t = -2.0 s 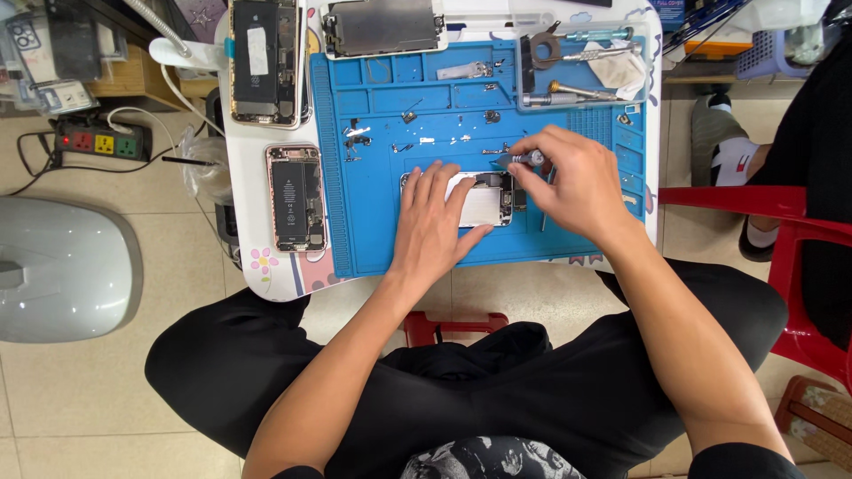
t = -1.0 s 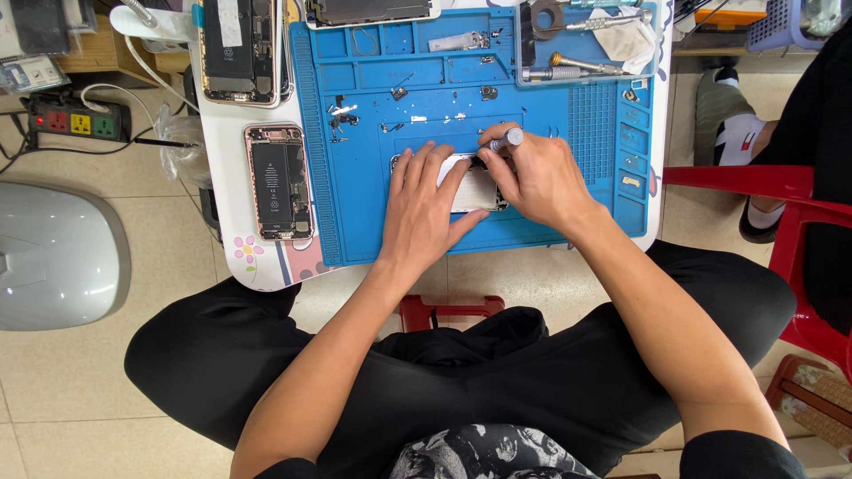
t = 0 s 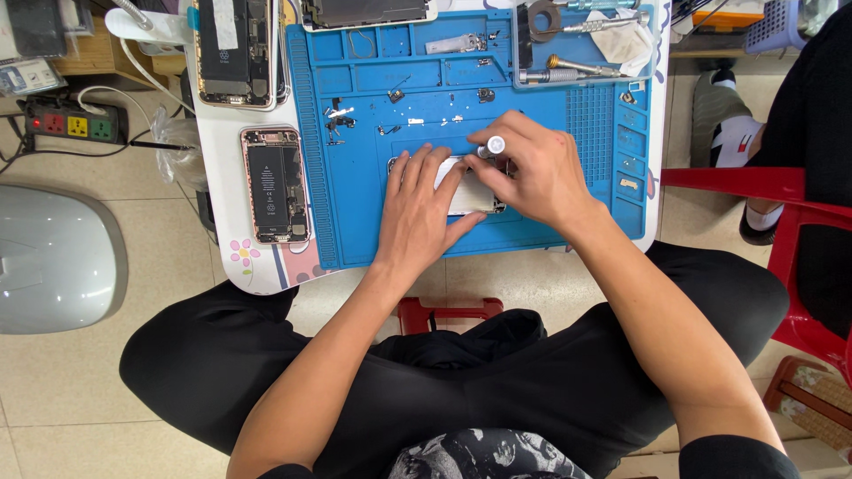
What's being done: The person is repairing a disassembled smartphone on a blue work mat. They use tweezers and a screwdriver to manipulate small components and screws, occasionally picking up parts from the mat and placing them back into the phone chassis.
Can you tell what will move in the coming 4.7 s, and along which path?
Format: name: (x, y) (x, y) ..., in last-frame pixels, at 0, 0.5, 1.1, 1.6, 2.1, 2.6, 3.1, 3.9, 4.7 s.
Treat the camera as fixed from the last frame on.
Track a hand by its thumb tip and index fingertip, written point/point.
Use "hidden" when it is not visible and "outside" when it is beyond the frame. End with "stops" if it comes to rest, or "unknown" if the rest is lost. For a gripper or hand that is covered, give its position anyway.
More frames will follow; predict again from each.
silver precision screwdriver: (489, 149) hidden hidden hidden hidden hidden hidden (634, 46) (584, 51)
right hand: (471, 154)/(472, 146) (475, 138)/(467, 134) (464, 143)/(464, 131) (476, 134)/(472, 127) (471, 140)/(462, 131) (466, 135)/(464, 131) (465, 142)/(461, 141) (651, 48)/(641, 38) (574, 97)/(571, 90)

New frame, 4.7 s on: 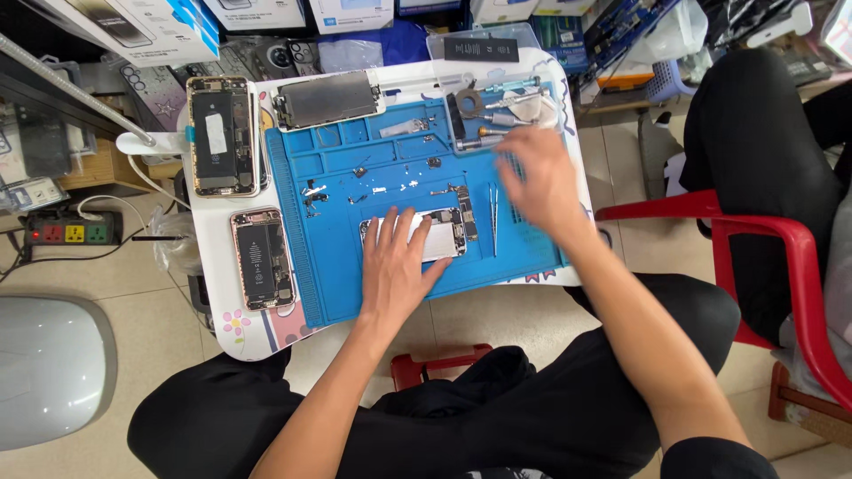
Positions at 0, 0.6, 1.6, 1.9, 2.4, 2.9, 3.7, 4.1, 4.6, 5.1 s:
left hand: (450, 260)/(427, 222) (444, 263)/(423, 223) (430, 234)/(424, 231) (427, 233)/(423, 235) (425, 231)/(422, 233) (423, 232)/(422, 231) (429, 230)/(429, 223) (428, 233)/(427, 224) stops
right hand: (500, 156)/(496, 151) (436, 235)/(430, 218) (439, 218)/(441, 221) (438, 221)/(444, 225) (441, 220)/(442, 224) (442, 216)/(444, 223) (440, 226)/(436, 220) (438, 227)/(441, 226) (446, 219)/(447, 224) (439, 217)/(442, 226)

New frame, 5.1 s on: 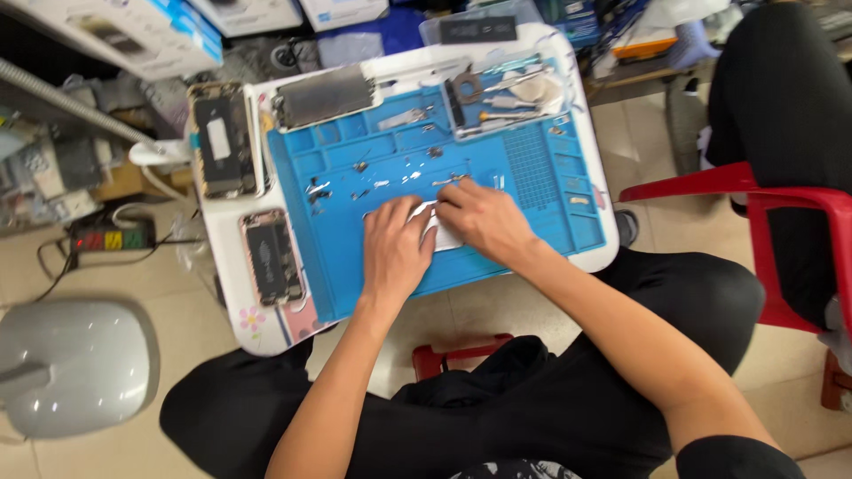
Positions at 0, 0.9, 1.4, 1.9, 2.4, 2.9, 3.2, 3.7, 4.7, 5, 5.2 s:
left hand: (432, 228)/(429, 212) (416, 233)/(410, 209) (410, 259)/(400, 212) (404, 262)/(408, 207) (405, 262)/(409, 214) (406, 261)/(410, 214) (405, 262)/(409, 214) (408, 263)/(400, 208) (404, 259)/(395, 213) (399, 235)/(393, 213) (398, 228)/(396, 218)
right hand: (444, 207)/(448, 215) (484, 186)/(486, 183) (500, 194)/(516, 203) (513, 206)/(526, 214) (473, 209)/(463, 204) (475, 212)/(468, 208) (473, 208)/(466, 207) (462, 204)/(462, 202) (462, 205)/(463, 200) (460, 206)/(458, 199) (460, 208)/(457, 202)

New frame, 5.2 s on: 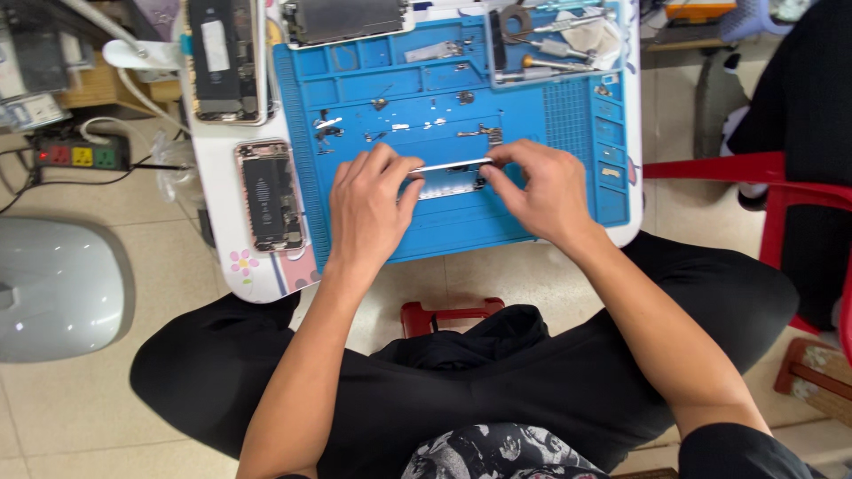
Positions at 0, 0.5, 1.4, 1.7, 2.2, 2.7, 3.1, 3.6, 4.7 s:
metal tweezers: (533, 177) (533, 177) (485, 68) (486, 66) (492, 68) (494, 71) (493, 103) (503, 164) (491, 173)
left hand: (419, 181)/(419, 170) (437, 190)/(430, 160) (421, 163)/(427, 148) (421, 160)/(429, 143) (421, 162)/(429, 141) (419, 160)/(427, 135) (445, 173)/(433, 135) (454, 178)/(452, 159) (444, 165)/(443, 178)
right hand: (490, 168)/(487, 161) (537, 166)/(559, 176) (485, 67)/(492, 64) (483, 68)/(489, 63) (484, 70)/(490, 63) (483, 73)/(488, 67) (499, 101)/(491, 102) (507, 159)/(496, 162) (495, 168)/(486, 168)

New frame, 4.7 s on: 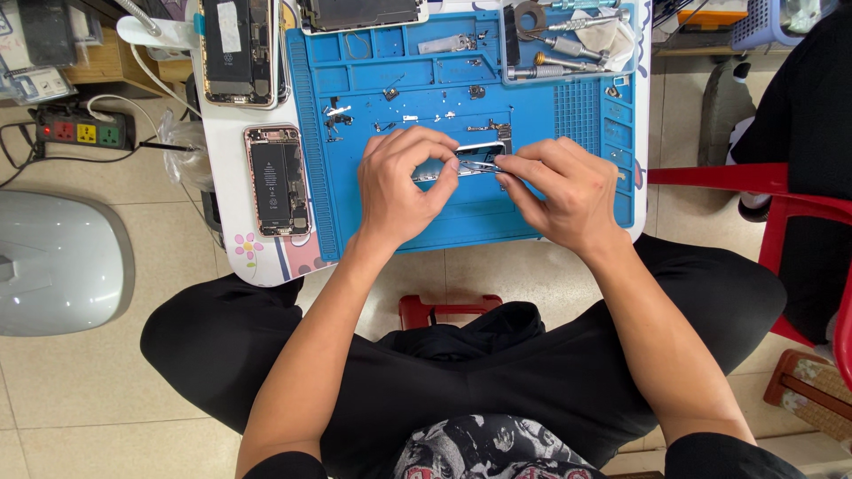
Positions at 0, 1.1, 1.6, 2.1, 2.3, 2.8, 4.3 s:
left hand: (456, 158)/(453, 170) (452, 167)/(460, 148) (437, 162)/(457, 147) (442, 169)/(456, 144) (443, 172)/(454, 143) (442, 172)/(454, 143) (456, 176)/(457, 146)

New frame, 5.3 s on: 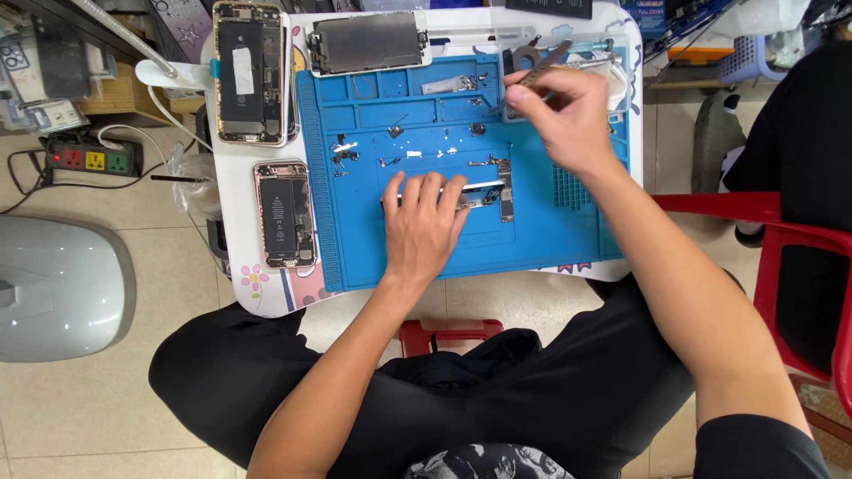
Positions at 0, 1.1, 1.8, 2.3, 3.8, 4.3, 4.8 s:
metal tweezers: (538, 72) (494, 73) (499, 92) (592, 166) (519, 220) stops
right hand: (507, 89)/(510, 107) (462, 103)/(462, 101) (468, 100)/(467, 101) (557, 158)/(556, 153) (502, 212)/(500, 209) stops

